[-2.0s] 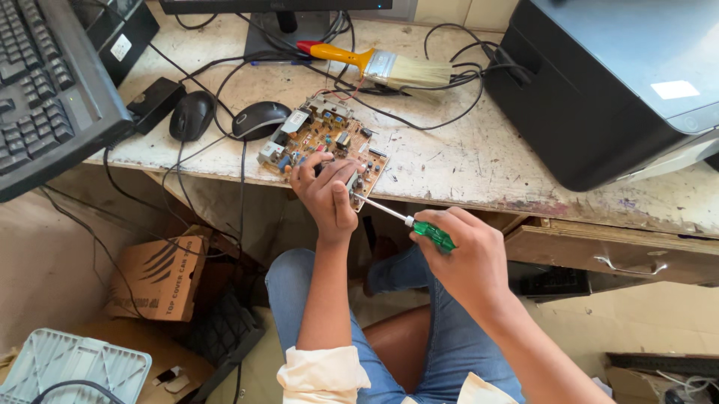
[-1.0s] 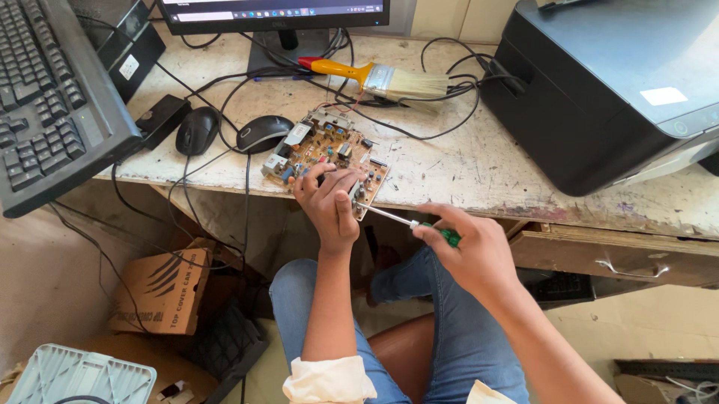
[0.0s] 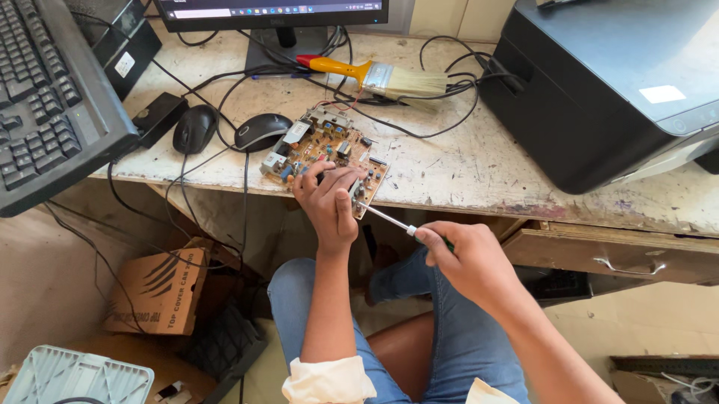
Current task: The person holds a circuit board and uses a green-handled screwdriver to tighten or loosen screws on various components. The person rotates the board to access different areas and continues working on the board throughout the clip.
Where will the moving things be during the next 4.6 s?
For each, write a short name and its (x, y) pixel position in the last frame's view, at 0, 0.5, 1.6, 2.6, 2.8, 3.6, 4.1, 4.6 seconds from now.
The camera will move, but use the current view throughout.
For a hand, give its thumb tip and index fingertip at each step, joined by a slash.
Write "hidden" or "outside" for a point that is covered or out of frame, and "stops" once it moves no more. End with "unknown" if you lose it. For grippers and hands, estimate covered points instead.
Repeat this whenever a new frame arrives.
green-handled screwdriver: (413, 231) (417, 223) (419, 230) (417, 229) (422, 225) (416, 229) (437, 234) (439, 236)
left hand: (342, 186)/(364, 171) (344, 183)/(363, 170) (360, 206)/(368, 194) stops
right hand: (418, 234)/(420, 228) (418, 231)/(425, 195) (423, 237)/(429, 212) (423, 236)/(423, 205) (424, 236)/(435, 196) (427, 234)/(426, 208) (440, 251)/(444, 220) (444, 253)/(448, 226)

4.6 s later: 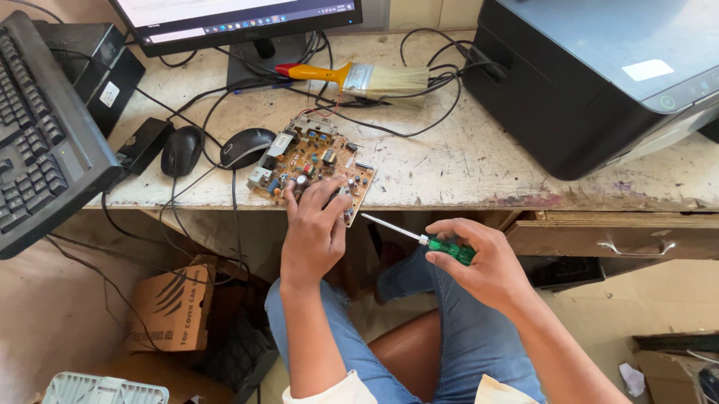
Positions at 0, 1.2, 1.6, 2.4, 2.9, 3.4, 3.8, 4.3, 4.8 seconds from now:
green-handled screwdriver: (426, 240) (424, 235) (470, 211) (445, 161) (462, 175) stops
brown circuit board: (312, 165) (311, 168) (315, 164) (306, 161) (293, 162) (310, 160) (309, 158) (315, 164) (315, 165)
left hand: (338, 214)/(347, 205) (345, 210)/(348, 204) (378, 194)/(372, 190) (355, 204)/(336, 176) (311, 209)/(287, 178) (356, 208)/(307, 173) (358, 215)/(341, 185) (310, 219)/(305, 202) (278, 201)/(271, 200)
right hand: (429, 259)/(431, 231) (424, 250)/(429, 227) (468, 222)/(479, 206) (426, 179)/(434, 158) (328, 216)/(338, 185) (357, 206)/(361, 175) (345, 218)/(353, 185) (386, 197)/(392, 172) (458, 196)/(473, 162)

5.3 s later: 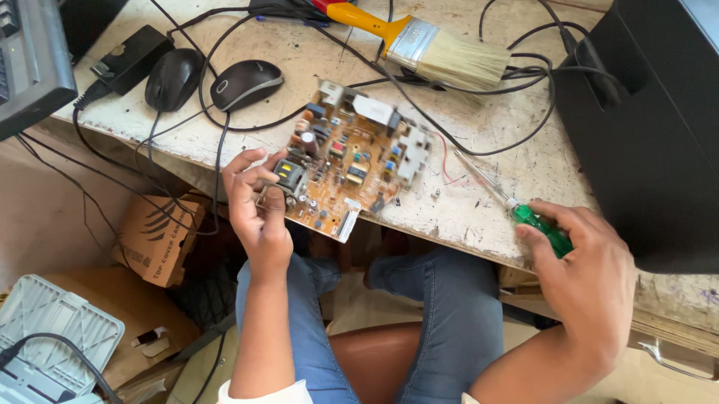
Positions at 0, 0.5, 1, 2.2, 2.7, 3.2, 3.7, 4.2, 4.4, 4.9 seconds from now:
green-handled screwdriver: (515, 206) (562, 200) (397, 237) (395, 214) (395, 214) (384, 215) (376, 216) (383, 213) stops
left hand: (278, 181)/(277, 177) (293, 172)/(279, 150) (333, 198)/(282, 148) (334, 193)/(296, 163) (333, 195)/(296, 165) (331, 193)/(295, 169) (329, 195)/(297, 173) (325, 194)/(292, 167) stops
right hand: (525, 224)/(538, 205) (574, 221)/(579, 201) (408, 254)/(411, 241) (404, 226)/(408, 215) (401, 229)/(407, 217) (398, 225)/(383, 222) (394, 243)/(372, 215) (379, 227)/(387, 210) (377, 231)/(389, 214) (378, 237)/(400, 215)

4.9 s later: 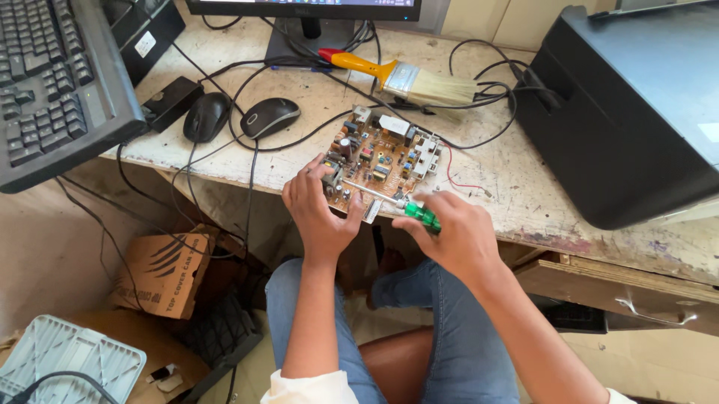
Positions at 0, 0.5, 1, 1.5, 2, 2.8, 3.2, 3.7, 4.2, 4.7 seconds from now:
green-handled screwdriver: (403, 205) (402, 205) (402, 204) (402, 207) (407, 199) (406, 211) (409, 206) (407, 207) (420, 207) (484, 176)
left hand: (357, 192)/(330, 168) (357, 193)/(331, 170) (356, 191)/(329, 168) (357, 192)/(330, 169) (336, 194)/(334, 165) (344, 191)/(342, 166) (341, 189)/(348, 167) (347, 190)/(352, 170) (347, 189)/(352, 172) (350, 183)/(349, 170)
right hand: (402, 218)/(417, 199) (409, 215)/(427, 196) (403, 216)/(418, 194) (398, 221)/(423, 193) (414, 192)/(420, 183) (414, 213)/(430, 192) (410, 211)/(428, 192) (408, 212)/(426, 192) (420, 219)/(436, 203) (487, 186)/(500, 186)

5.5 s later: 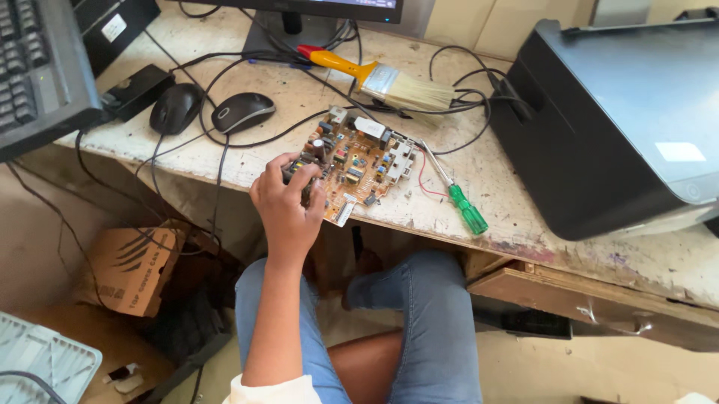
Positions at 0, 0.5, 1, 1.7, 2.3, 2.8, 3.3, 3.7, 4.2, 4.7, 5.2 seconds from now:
green-handled screwdriver: (452, 186) (452, 186) (452, 186) (452, 186) (452, 186) (464, 179) (473, 169) (432, 168) stops
brown circuit board: (353, 164) (358, 168) (341, 163) (354, 165) (371, 165) (369, 157) (360, 161) (356, 161) (344, 153) (346, 153) (352, 155)
left hand: (320, 186)/(318, 173) (323, 189)/(324, 182) (296, 205)/(304, 197) (320, 186)/(321, 180) (348, 196)/(346, 189) (426, 198)/(425, 176) (299, 186)/(283, 163) (326, 194)/(300, 166) (323, 192)/(302, 163) (326, 193)/(302, 162) (331, 192)/(304, 164)
right hand: (627, 172)/(626, 171) outside outside outside (457, 213)/(478, 185) (471, 210)/(483, 190) (496, 187)/(501, 181) (394, 186)/(396, 178) (318, 180)/(319, 177) (320, 178)/(320, 179) (338, 176)/(333, 171)

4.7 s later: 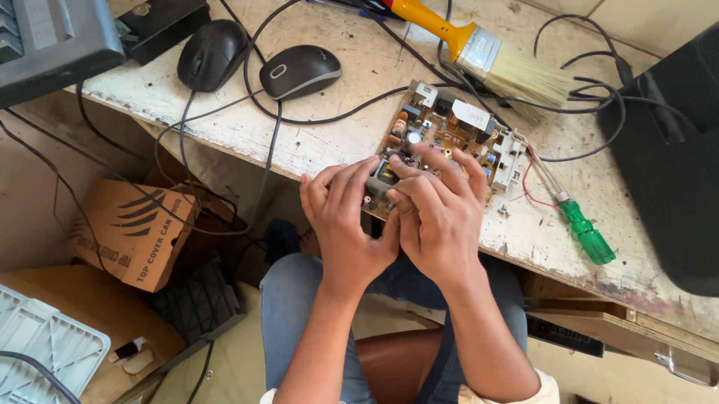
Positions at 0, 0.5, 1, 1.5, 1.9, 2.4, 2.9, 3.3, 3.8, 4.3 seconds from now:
brown circuit board: (440, 157) (445, 160) (444, 167) (451, 166) (446, 160) (461, 145) (476, 151) (480, 157) (471, 151) (452, 150)
left hand: (400, 206)/(375, 160) (407, 205)/(376, 163) (378, 206)/(375, 178) (393, 209)/(375, 176) (396, 205)/(378, 181) (408, 236)/(412, 236) (395, 237)/(401, 249) (384, 242)/(388, 254) (393, 234)/(388, 242) (404, 231)/(398, 228)
right hand: (400, 188)/(400, 189) (426, 189)/(421, 182) (507, 196)/(505, 194) (455, 218)/(479, 189) (415, 242)/(457, 166) (426, 243)/(468, 174) (427, 241)/(481, 191) (431, 235)/(486, 201) (424, 238)/(472, 197) (413, 255)/(448, 182)

